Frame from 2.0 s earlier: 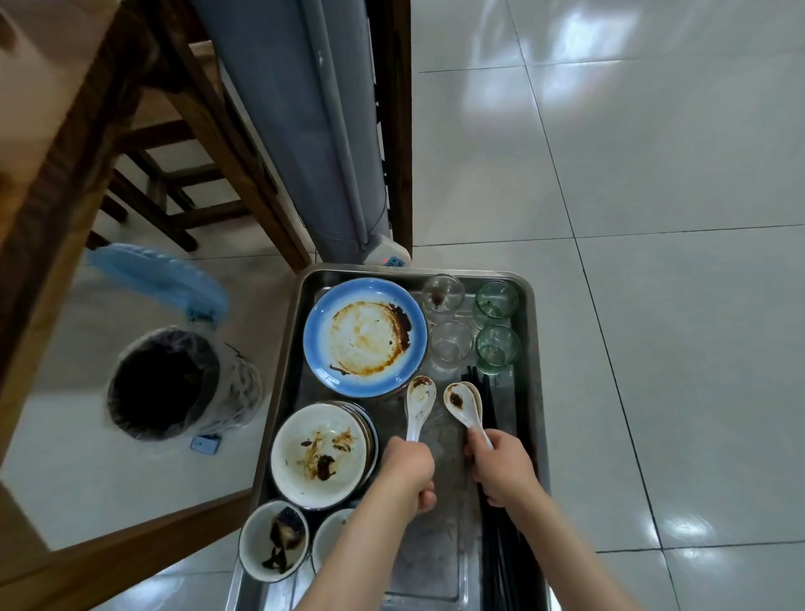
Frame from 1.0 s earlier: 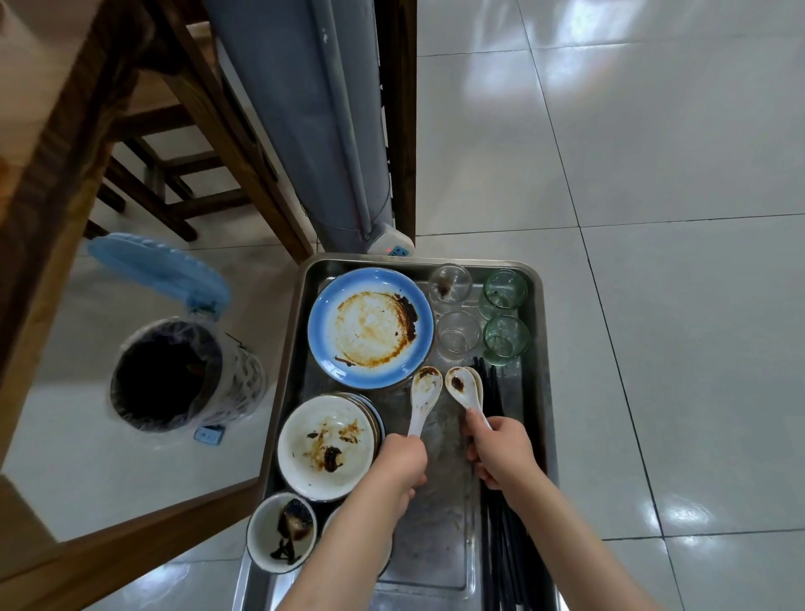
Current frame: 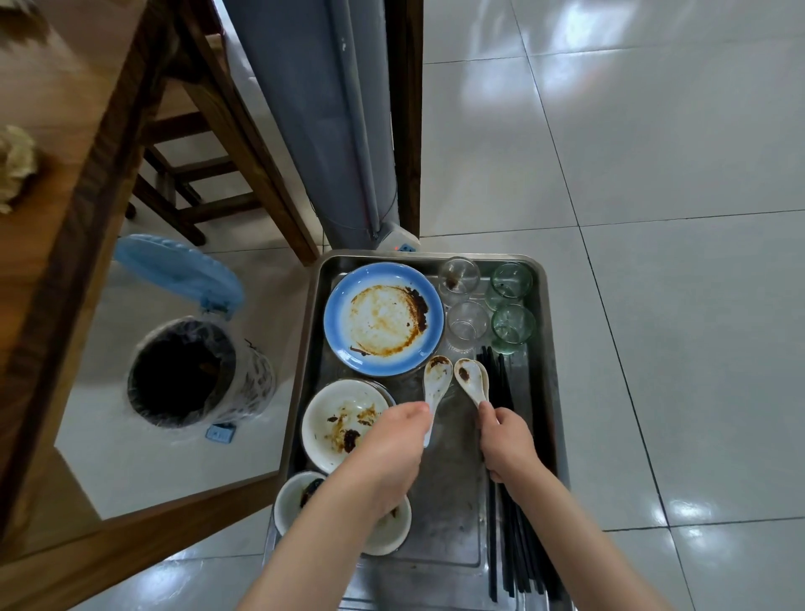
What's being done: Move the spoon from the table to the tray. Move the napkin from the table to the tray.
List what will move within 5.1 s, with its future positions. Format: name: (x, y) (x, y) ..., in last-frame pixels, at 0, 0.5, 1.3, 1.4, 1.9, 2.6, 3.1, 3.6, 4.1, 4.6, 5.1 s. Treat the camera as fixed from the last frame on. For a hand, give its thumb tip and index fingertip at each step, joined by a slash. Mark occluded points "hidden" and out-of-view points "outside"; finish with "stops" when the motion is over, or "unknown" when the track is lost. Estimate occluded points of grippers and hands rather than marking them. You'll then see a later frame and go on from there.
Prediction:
bunch of crumpled stained napkins: (13, 166) (13, 166) (13, 166) (13, 166) (13, 166) (13, 166) (13, 166) (13, 166) (13, 166) (13, 166) outside
left hand: (423, 405)/(434, 403) (386, 378)/(416, 372) (328, 374)/(358, 360) (323, 374)/(354, 361) (278, 370)/(306, 354) outside unknown
right hand: (484, 397)/(477, 426) (480, 411)/(465, 428) (470, 424)/(470, 446) (471, 427)/(470, 447) (482, 417)/(494, 417) (216, 545)/(334, 375) unknown

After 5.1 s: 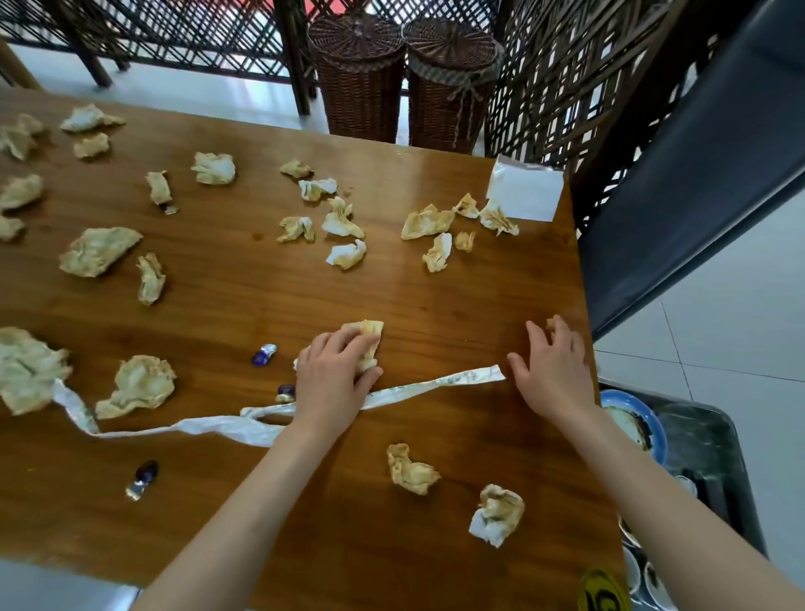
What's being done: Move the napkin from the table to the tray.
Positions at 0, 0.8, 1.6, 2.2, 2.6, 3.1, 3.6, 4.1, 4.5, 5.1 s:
bunch of crumpled napkins and white wrappers: (361, 344) (349, 347) (352, 240) (353, 228) (355, 237) (321, 183) (323, 190) (312, 190) (322, 226) (329, 220)
bunch of crumpled stained napkins: (552, 328) (511, 331) (462, 238) (425, 229) (426, 230) (457, 208) (456, 216) (440, 233) (420, 241) (423, 247)
left hand: (376, 367)/(373, 335) (341, 363)/(340, 346) (344, 244)/(355, 227) (372, 252)/(375, 222) (357, 253)/(368, 234) (319, 190)/(332, 175) (326, 199)/(337, 173) (291, 196)/(316, 178) (307, 249)/(334, 191) (349, 244)/(329, 185)
right hand: (513, 349)/(533, 318) (501, 342)/(493, 319) (461, 247)/(460, 215) (424, 233)/(431, 223) (428, 229)/(432, 227) (452, 214)/(464, 199) (450, 215)/(457, 215) (436, 234)/(442, 233) (413, 245)/(421, 241) (414, 250)/(425, 243)

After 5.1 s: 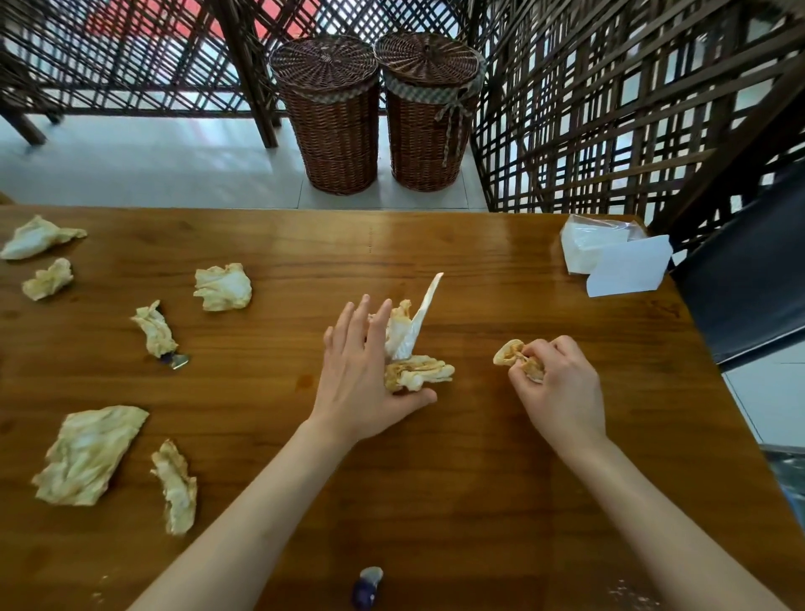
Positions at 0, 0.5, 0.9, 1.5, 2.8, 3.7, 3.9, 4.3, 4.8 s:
bunch of crumpled napkins and white wrappers: (401, 352) (407, 353) (385, 364) (431, 365) (457, 603) outside outside outside outside
bunch of crumpled stained napkins: (519, 359) (525, 362) (539, 383) (585, 462) outside outside outside outside outside
left hand: (438, 385)/(389, 300) (396, 368)/(402, 338) (390, 361)/(374, 365) (440, 367)/(424, 340) outside/(454, 569) outside/(458, 585) outside/(448, 590) outside/(434, 585) outside/(252, 551)
right hand: (510, 365)/(520, 353) (518, 368)/(527, 356) (534, 387)/(542, 376) (576, 467)/(584, 454) outside outside outside outside outside

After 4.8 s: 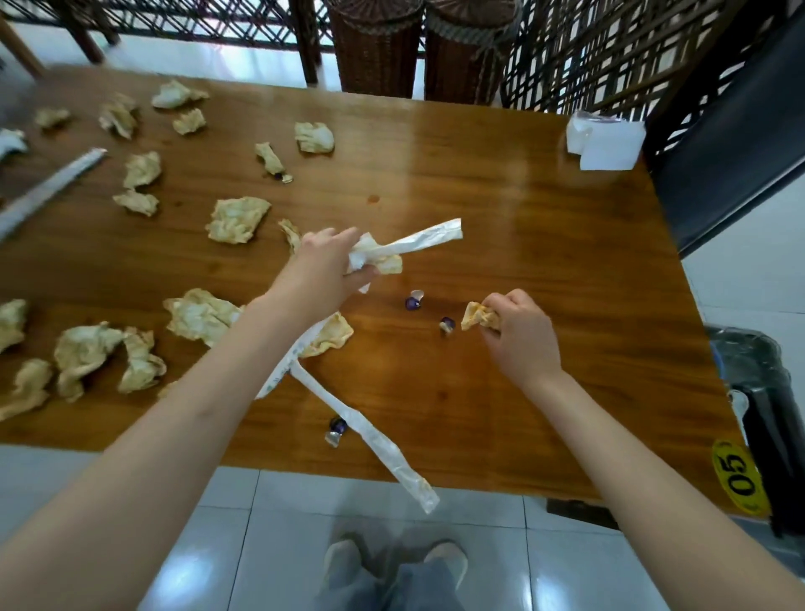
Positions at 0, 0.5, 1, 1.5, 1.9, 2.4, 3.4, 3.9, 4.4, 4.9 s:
bunch of crumpled napkins and white wrappers: (367, 257) (331, 326) (332, 326) (332, 324) (333, 327) (323, 250) (468, 126) outside outside outside
bunch of crumpled stained napkins: (482, 317) (400, 316) (401, 314) (401, 311) (406, 307) (473, 280) (669, 295) outside outside outside
left hand: (375, 263)/(361, 228) (348, 344)/(334, 302) (342, 340)/(324, 320) (339, 338)/(322, 317) (337, 352)/(328, 324) (329, 264)/(316, 238) (471, 146)/(457, 133) (796, 151)/(758, 134) outside outside
right hand: (480, 323)/(483, 307) (407, 320)/(407, 278) (418, 310)/(418, 301) (421, 307)/(419, 305) (421, 310)/(424, 307) (478, 288)/(488, 277) (632, 294)/(635, 302) outside outside outside

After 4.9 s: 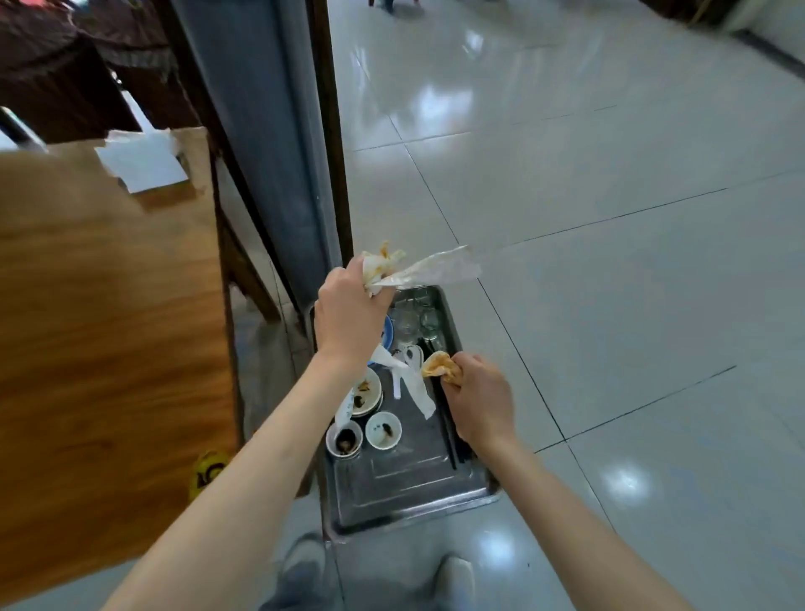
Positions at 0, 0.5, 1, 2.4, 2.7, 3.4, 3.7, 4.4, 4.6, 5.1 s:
bunch of crumpled napkins and white wrappers: (379, 272) (389, 327) (378, 336) (377, 358) (394, 373) (427, 401) (418, 399) (418, 399) (418, 399) hidden
bunch of crumpled stained napkins: (443, 368) (440, 395) (435, 398) (439, 413) (449, 413) (449, 413) (449, 413) (449, 413) (449, 413) hidden
left hand: (389, 278)/(373, 266) (404, 332)/(390, 329) (394, 342)/(379, 331) (392, 358)/(378, 352) (405, 375)/(390, 362) (424, 408)/(418, 364) (427, 405)/(414, 357) (291, 402)/(225, 329) (130, 515)/outside unknown
right hand: (446, 369)/(451, 377) (440, 396)/(445, 397) (431, 403)/(441, 399) (437, 395)/(441, 365) (444, 371)/(447, 338) (447, 354)/(454, 319) (445, 358)/(453, 321) (384, 378)/(373, 315) (292, 434)/(277, 333) outside

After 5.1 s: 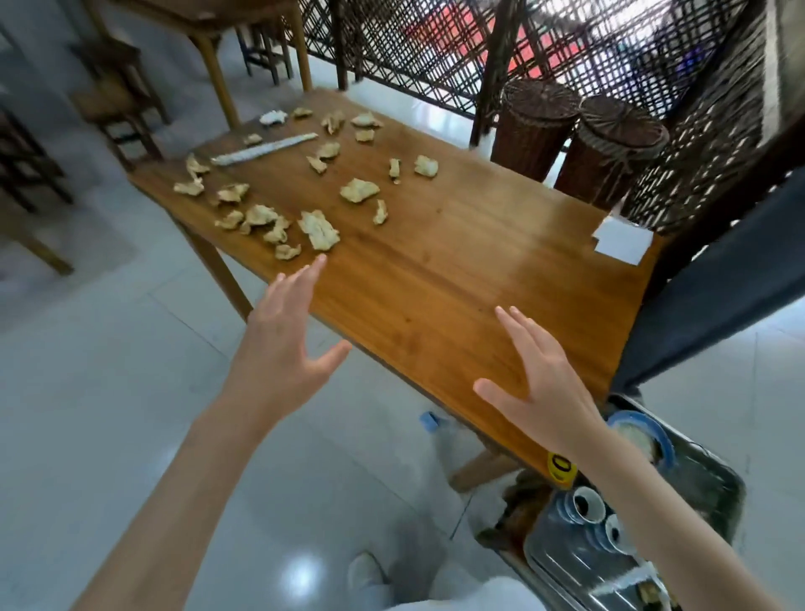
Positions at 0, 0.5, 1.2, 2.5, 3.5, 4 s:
left hand: (352, 340)/(324, 251) (215, 229)/(171, 151) (217, 189)/(211, 145) (248, 227)/(259, 189) (263, 220)/(265, 212) (261, 215)/(266, 210)
right hand: (470, 377)/(494, 307) (311, 266)/(331, 208) (257, 222)/(281, 178) (259, 226)/(286, 204) (285, 229)/(288, 226) (288, 232)/(295, 221)

